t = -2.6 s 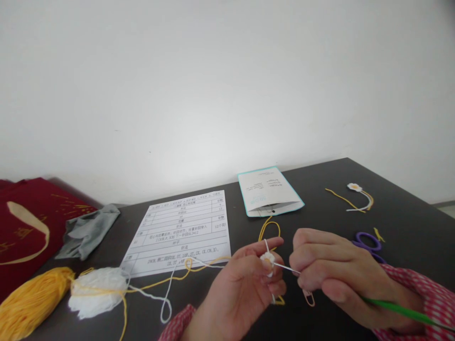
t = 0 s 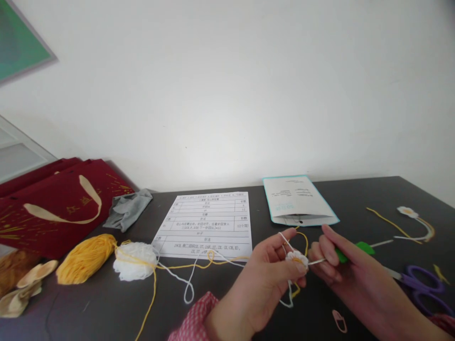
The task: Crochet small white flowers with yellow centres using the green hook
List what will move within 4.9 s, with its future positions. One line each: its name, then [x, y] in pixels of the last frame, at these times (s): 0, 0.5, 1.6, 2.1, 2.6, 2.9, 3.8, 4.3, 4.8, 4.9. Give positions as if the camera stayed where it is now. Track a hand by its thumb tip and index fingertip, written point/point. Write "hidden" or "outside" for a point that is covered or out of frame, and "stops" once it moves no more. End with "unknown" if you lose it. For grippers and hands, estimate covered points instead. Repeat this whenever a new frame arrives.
green crochet hook: [352, 252] [358, 254] [343, 298] [364, 253] [346, 255] [359, 257] outside outside [374, 253] [364, 253]
white and yellow crochet flower in progress: [296, 262] [293, 259] [306, 278] [295, 261] [294, 255] [294, 256] [304, 271] [311, 278] [299, 266] [297, 263]
left hand: [320, 268]/[301, 230] [314, 261]/[303, 236] [319, 292]/[321, 270] [314, 266]/[300, 234] [311, 259]/[301, 228] [309, 259]/[306, 237] [312, 281]/[327, 264] [321, 292]/[332, 269] [315, 277]/[308, 244] [313, 271]/[301, 236]
right hand: [323, 225]/[333, 265] [328, 227]/[332, 270] [390, 336]/[349, 337] [334, 226]/[338, 273] [320, 227]/[327, 263] [329, 225]/[332, 268] [399, 333]/[361, 335] [402, 280]/[398, 330] [337, 223]/[348, 274] [331, 224]/[343, 270]

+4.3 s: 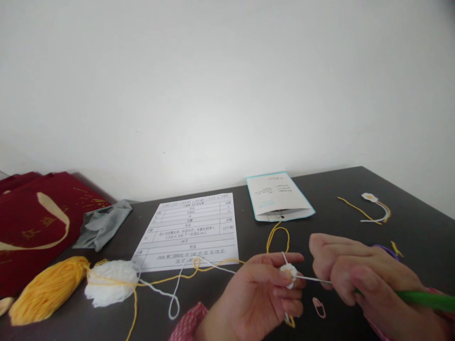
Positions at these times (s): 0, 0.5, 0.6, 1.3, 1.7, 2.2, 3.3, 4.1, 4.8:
green crochet hook: [405, 297] [339, 241] [332, 242] [365, 259] [329, 240] [375, 263] [388, 268] [360, 246] [323, 247]
white and yellow crochet flower in progress: [289, 274] [279, 263] [277, 260] [276, 256] [276, 256] [281, 263] [289, 277] [286, 273] [272, 247]
left hand: [297, 286]/[307, 261] [291, 272]/[287, 239] [290, 266]/[281, 232] [294, 258]/[273, 226] [297, 263]/[274, 226] [295, 274]/[292, 248] [303, 292]/[305, 262] [299, 284]/[297, 248] [283, 247]/[267, 218]
right hand: [356, 266]/[359, 311] [308, 217]/[320, 264] [304, 219]/[316, 261] [324, 230]/[318, 275] [301, 218]/[308, 260] [321, 235]/[322, 284] [330, 244]/[340, 303] [315, 222]/[329, 282] [300, 221]/[304, 254]

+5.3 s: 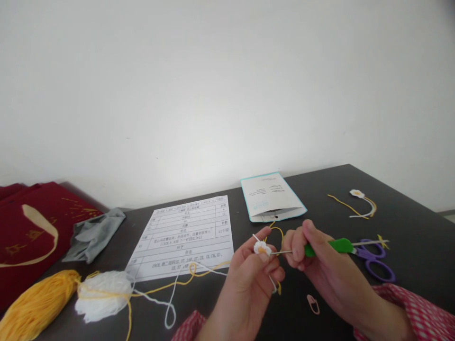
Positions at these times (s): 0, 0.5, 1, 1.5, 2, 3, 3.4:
green crochet hook: [332, 247] [373, 303] [292, 274] [386, 320] [369, 275] [382, 292] [346, 240]
white and yellow crochet flower in progress: [263, 251] [269, 253] [273, 259] [278, 266] [277, 267] [281, 271] [276, 266]
left hand: [273, 249]/[270, 230] [278, 258]/[280, 242] [278, 261]/[281, 249] [290, 271]/[285, 252] [289, 275]/[285, 254] [289, 280]/[293, 266] [288, 270]/[285, 245]
right hand: [304, 222]/[300, 263] [332, 298]/[305, 301] [313, 331]/[306, 314] [330, 293]/[329, 319] [313, 249]/[331, 293] [322, 270]/[338, 310] [304, 218]/[326, 274]

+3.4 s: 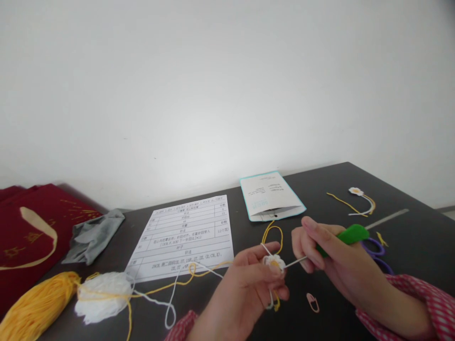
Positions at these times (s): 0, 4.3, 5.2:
green crochet hook: [345, 239] hidden [335, 185]
white and yellow crochet flower in progress: [275, 265] hidden [255, 225]

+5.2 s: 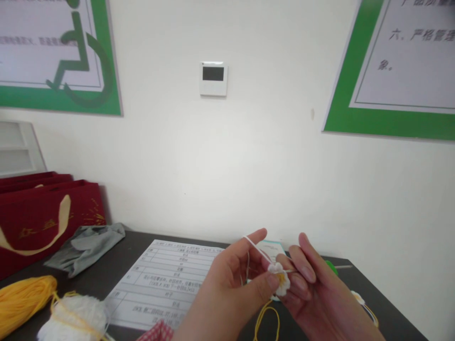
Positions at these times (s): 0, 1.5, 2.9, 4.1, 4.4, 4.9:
green crochet hook: [326, 268] [337, 279] [313, 256] outside outside outside
white and yellow crochet flower in progress: [279, 278] [279, 276] [267, 271] [251, 329] [253, 335] outside
left hand: [284, 272]/[268, 234] [250, 233]/[250, 222] [277, 267]/[254, 229] [255, 325]/[246, 291] [245, 306]/[243, 286] [246, 310]/[240, 281]
right hand: [302, 234]/[309, 280] [282, 273]/[305, 274] [288, 230]/[283, 260] [252, 331]/[252, 334] [252, 330]/outside [249, 334]/outside

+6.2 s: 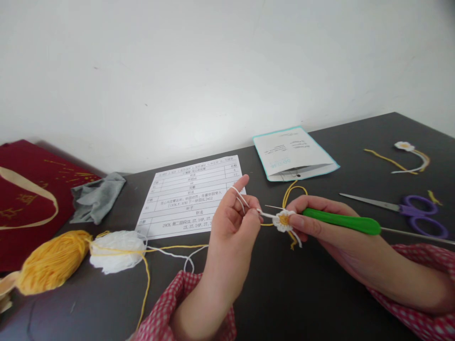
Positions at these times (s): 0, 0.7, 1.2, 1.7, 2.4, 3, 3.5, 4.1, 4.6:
green crochet hook: [340, 220] [340, 214] [339, 214] [342, 214] [343, 220] [349, 210] [371, 206] [342, 231] [335, 230]
white and yellow crochet flower in progress: [284, 221] [287, 211] [286, 213] [288, 212] [287, 221] [295, 208] [307, 193] [279, 213] [279, 215]
left hand: [263, 206]/[250, 177] [293, 225]/[262, 180] [285, 220]/[262, 181] [287, 224]/[263, 181] [285, 215]/[247, 177] [256, 190]/[260, 189] [209, 193]/[202, 173] [281, 214]/[264, 183] [264, 200]/[258, 182]
right hand: [283, 216]/[288, 224] [289, 209]/[287, 212] [288, 210]/[287, 212] [291, 209]/[290, 210] [291, 212]/[286, 216] [295, 199]/[297, 209] [310, 186]/[310, 189] [286, 215]/[287, 213] [282, 221]/[285, 212]

